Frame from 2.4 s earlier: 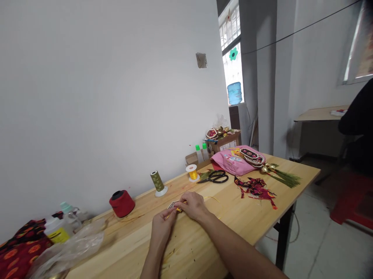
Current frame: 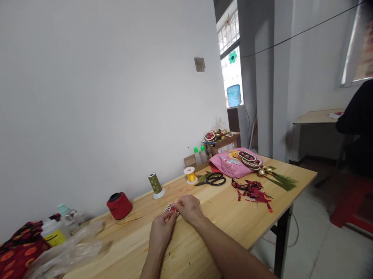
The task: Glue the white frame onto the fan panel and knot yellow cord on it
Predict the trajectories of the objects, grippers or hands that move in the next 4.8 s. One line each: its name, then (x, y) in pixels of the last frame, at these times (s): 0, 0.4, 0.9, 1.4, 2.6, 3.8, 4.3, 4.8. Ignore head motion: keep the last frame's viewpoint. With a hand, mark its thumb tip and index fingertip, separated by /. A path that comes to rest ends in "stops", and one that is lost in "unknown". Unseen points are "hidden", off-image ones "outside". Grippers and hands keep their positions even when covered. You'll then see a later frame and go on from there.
right hand: (174, 202)/(178, 206) (174, 202)/(178, 206) (173, 202)/(176, 207) (172, 203)/(177, 207) (175, 205)/(177, 206) (175, 204)/(176, 206) (173, 198)/(172, 210) (172, 215)/(164, 215)

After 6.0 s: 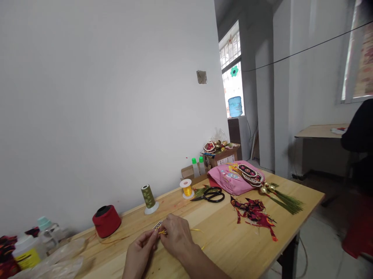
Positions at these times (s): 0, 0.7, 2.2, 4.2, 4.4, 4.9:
yellow cord: (163, 232) (158, 238) (165, 241) (166, 233) stops
left hand: (160, 232)/(160, 230) (160, 233)/(157, 224) (160, 239)/(162, 230) (165, 236)/(169, 230) (164, 237)/(169, 232) (163, 235)/(167, 231)

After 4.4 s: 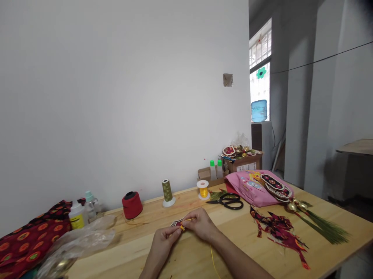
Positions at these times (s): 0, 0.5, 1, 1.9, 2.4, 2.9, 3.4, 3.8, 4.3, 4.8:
left hand: (182, 229)/(186, 226) (181, 228)/(184, 225) (181, 227)/(184, 224) (183, 228)/(185, 230) (182, 227)/(183, 233) (183, 227)/(184, 232) (184, 228)/(186, 232) (183, 226)/(187, 227) (184, 227)/(188, 234) (184, 227)/(187, 221)

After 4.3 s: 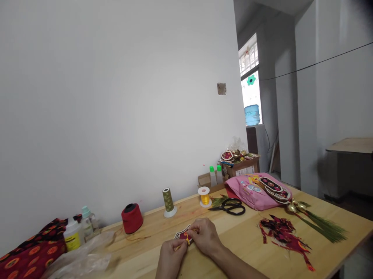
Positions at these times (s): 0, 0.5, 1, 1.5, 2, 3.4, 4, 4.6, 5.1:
left hand: (188, 239)/(193, 246) (189, 238)/(192, 232) (189, 237)/(191, 236) (188, 237)/(191, 234) (189, 239)/(190, 246) (188, 241)/(190, 246) (190, 240)/(192, 237) stops
right hand: (190, 230)/(187, 233) (189, 231)/(185, 234) (189, 231)/(186, 234) (188, 231)/(185, 233) (189, 234)/(187, 239) (189, 233)/(189, 235) (192, 227)/(191, 229) (193, 226)/(192, 227) (191, 228)/(189, 230)

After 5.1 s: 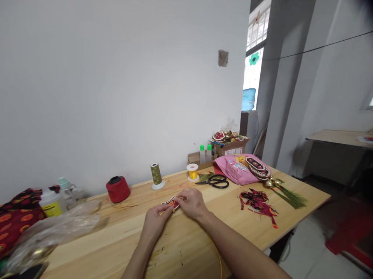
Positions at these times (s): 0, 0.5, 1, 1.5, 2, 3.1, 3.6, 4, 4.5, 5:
left hand: (175, 206)/(175, 205) (176, 207)/(176, 209) (176, 208)/(175, 209) (176, 209)/(175, 208) (175, 209)/(173, 213) (175, 206)/(174, 213) (174, 205)/(173, 206) (174, 206)/(172, 205) (175, 207)/(173, 206) (175, 208)/(169, 205)
right hand: (177, 198)/(175, 200) (176, 198)/(176, 201) (178, 195)/(177, 203) (179, 196)/(177, 199) (180, 198)/(180, 198) (173, 209)/(170, 210) stops

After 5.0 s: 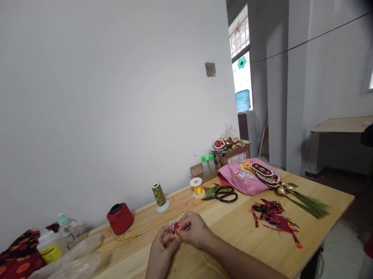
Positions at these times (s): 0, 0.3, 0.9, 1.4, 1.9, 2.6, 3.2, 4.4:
red fan-shaped panel with white frame: (178, 222) (177, 227) (175, 236) (182, 233) (186, 233) (180, 230) (180, 227) (178, 228)
yellow cord: (177, 233) (179, 234) (179, 243) (180, 244) (183, 246) (178, 242) (182, 234) (180, 233)
left hand: (182, 237)/(175, 233) (181, 236)/(179, 235) (177, 240)/(183, 251) (180, 241)/(184, 256) (179, 242)/(185, 246) (181, 240)/(184, 239) (180, 234)/(186, 234) (179, 236)/(182, 231)
right hand: (180, 233)/(177, 235) (185, 221)/(184, 225) (187, 217)/(181, 221) (231, 224)/(211, 211) (227, 209)/(218, 194) (187, 234)/(186, 240) (188, 227)/(187, 230) (187, 227)/(184, 230)

